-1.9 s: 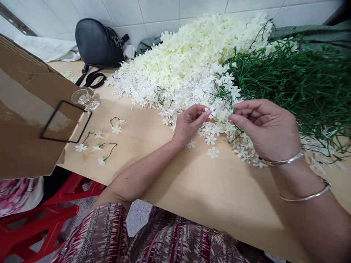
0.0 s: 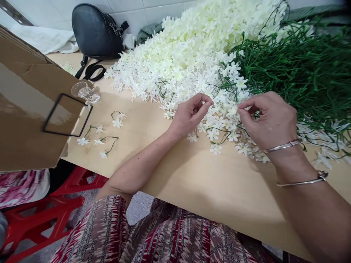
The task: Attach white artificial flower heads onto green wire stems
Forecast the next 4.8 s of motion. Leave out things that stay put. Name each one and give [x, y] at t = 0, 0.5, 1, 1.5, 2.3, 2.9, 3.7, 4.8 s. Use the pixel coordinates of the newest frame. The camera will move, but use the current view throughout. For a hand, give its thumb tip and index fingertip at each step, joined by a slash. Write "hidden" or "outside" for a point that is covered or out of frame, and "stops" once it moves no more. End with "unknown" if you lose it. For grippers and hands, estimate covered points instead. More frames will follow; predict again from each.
white artificial flower head: hidden hidden [208, 116] [209, 96] [221, 108] [223, 109] [238, 106] [229, 110]
left hand: [217, 103]/[212, 107] [221, 105]/[216, 108] [209, 119]/[210, 114] [210, 94]/[206, 97] [221, 106]/[217, 108] [222, 108]/[218, 113] [218, 123]/[219, 123] [204, 116]/[205, 117]
right hand: [241, 111]/[236, 111] [222, 116]/[222, 113] [217, 119]/[211, 120] [217, 118]/[208, 116] [223, 109]/[232, 113] [226, 110]/[228, 113] [235, 106]/[242, 104] [224, 113]/[227, 109]

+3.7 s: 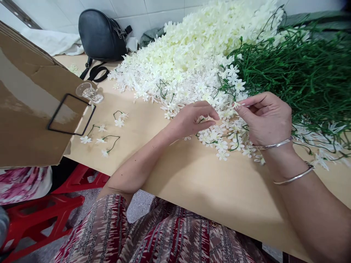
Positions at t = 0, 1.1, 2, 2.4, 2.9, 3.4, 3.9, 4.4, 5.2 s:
green wire stem: hidden [193, 131] [199, 135] [199, 135] [201, 134] [198, 134] [198, 135] [201, 133] [196, 144]
white artificial flower head: [236, 107] [228, 111] [222, 119] [218, 119] [225, 119] [221, 120] [220, 121] [221, 116] hidden
left hand: [217, 123]/[217, 123] [204, 116]/[205, 117] [224, 123]/[216, 122] [224, 126]/[214, 125] [225, 127]/[219, 122] [224, 123]/[217, 124] [224, 127]/[217, 127] [227, 121]/[215, 122] [212, 117]/[212, 113]
right hand: [234, 107]/[240, 105] [222, 114]/[226, 110] [215, 121]/[221, 118] [212, 125]/[218, 122] [220, 122]/[224, 118] [214, 126]/[220, 120] [214, 126]/[222, 122] [217, 119]/[224, 114] [227, 114]/[225, 115]

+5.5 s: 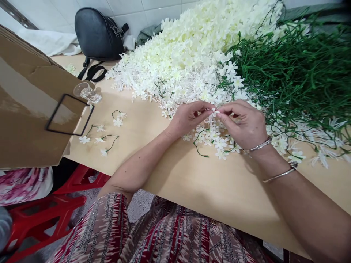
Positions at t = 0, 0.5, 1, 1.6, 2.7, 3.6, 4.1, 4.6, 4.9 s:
green wire stem: [195, 142] [195, 142] [195, 142] [195, 142] hidden [203, 112] [206, 113] stops
white artificial flower head: [214, 112] [209, 106] [209, 104] [217, 108] [238, 100] [235, 104] [226, 110] [226, 109] [228, 108]
left hand: [215, 112]/[214, 112] [218, 109]/[205, 111] [215, 106]/[209, 106] [225, 110]/[219, 109] [213, 159]/[212, 157] [220, 114]/[209, 112] [223, 115]/[213, 115] [225, 118]/[217, 114] [224, 116]/[216, 115]
right hand: [218, 113]/[216, 116] [218, 117]/[216, 119] [222, 111]/[229, 103] [218, 109]/[222, 109] [236, 101]/[240, 98] [232, 106]/[236, 101] [226, 112]/[227, 109] [224, 111]/[227, 108] [227, 110]/[229, 107]

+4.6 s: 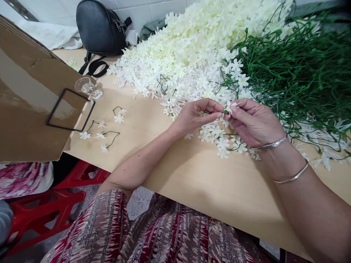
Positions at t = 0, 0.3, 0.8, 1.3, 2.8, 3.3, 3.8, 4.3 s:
green wire stem: [212, 113] [211, 113] [212, 114] [211, 115] hidden hidden [71, 136] [71, 136]
white artificial flower head: [230, 107] [231, 107] [225, 111] [222, 112] [202, 79] [78, 133] stops
left hand: [229, 117]/[220, 113] [227, 115]/[219, 114] [226, 117]/[217, 115] [226, 118]/[216, 117] [196, 80]/[203, 86] [171, 71]/[185, 82] [211, 114]/[216, 107] [213, 105]/[207, 106]
right hand: [228, 110]/[230, 107] [231, 108]/[232, 106] [217, 114]/[226, 109] [214, 116]/[222, 113] [245, 98]/[236, 101] [220, 111]/[224, 109] [227, 110]/[224, 112] [214, 118]/[222, 121]

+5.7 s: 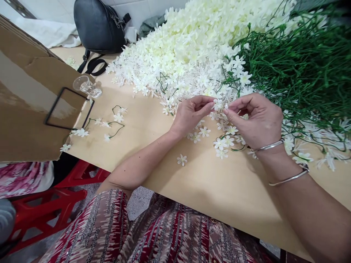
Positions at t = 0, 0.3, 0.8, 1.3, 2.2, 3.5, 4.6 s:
white artificial flower head: [218, 105] [226, 108] [229, 108] [228, 108] [244, 100] [240, 101] [239, 101]
left hand: [219, 102]/[216, 103] [227, 108]/[225, 108] [226, 110]/[224, 110] [227, 111]/[222, 109] [210, 99]/[214, 94] [179, 82]/[184, 72] [225, 109]/[219, 105]
right hand: [223, 110]/[228, 111] [215, 114]/[234, 108] [218, 111]/[225, 103] [220, 109]/[226, 107] [235, 100]/[247, 101] [230, 105]/[242, 101] [234, 101]/[239, 98]

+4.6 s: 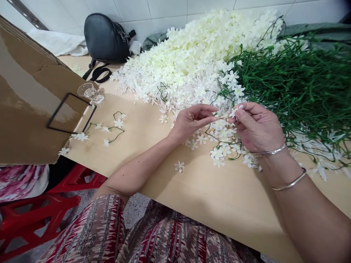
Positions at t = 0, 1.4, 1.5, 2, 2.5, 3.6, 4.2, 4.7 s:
white artificial flower head: [235, 112] [220, 124] [223, 124] [221, 123] [220, 123] [224, 124] [220, 125] [224, 119]
green wire stem: [209, 128] [199, 139] [200, 139] [199, 138] [199, 138] [201, 140] [200, 141] [204, 138]
left hand: [221, 119]/[216, 115] [225, 130]/[216, 128] [225, 132]/[218, 126] [225, 128]/[215, 128] [224, 126]/[217, 127] [227, 129]/[218, 129] [226, 129]/[217, 130] [227, 124]/[217, 125]
right hand: [230, 111]/[235, 109] [216, 126]/[221, 125] [220, 124]/[223, 123] [214, 128]/[222, 123] [212, 127]/[221, 122] unknown

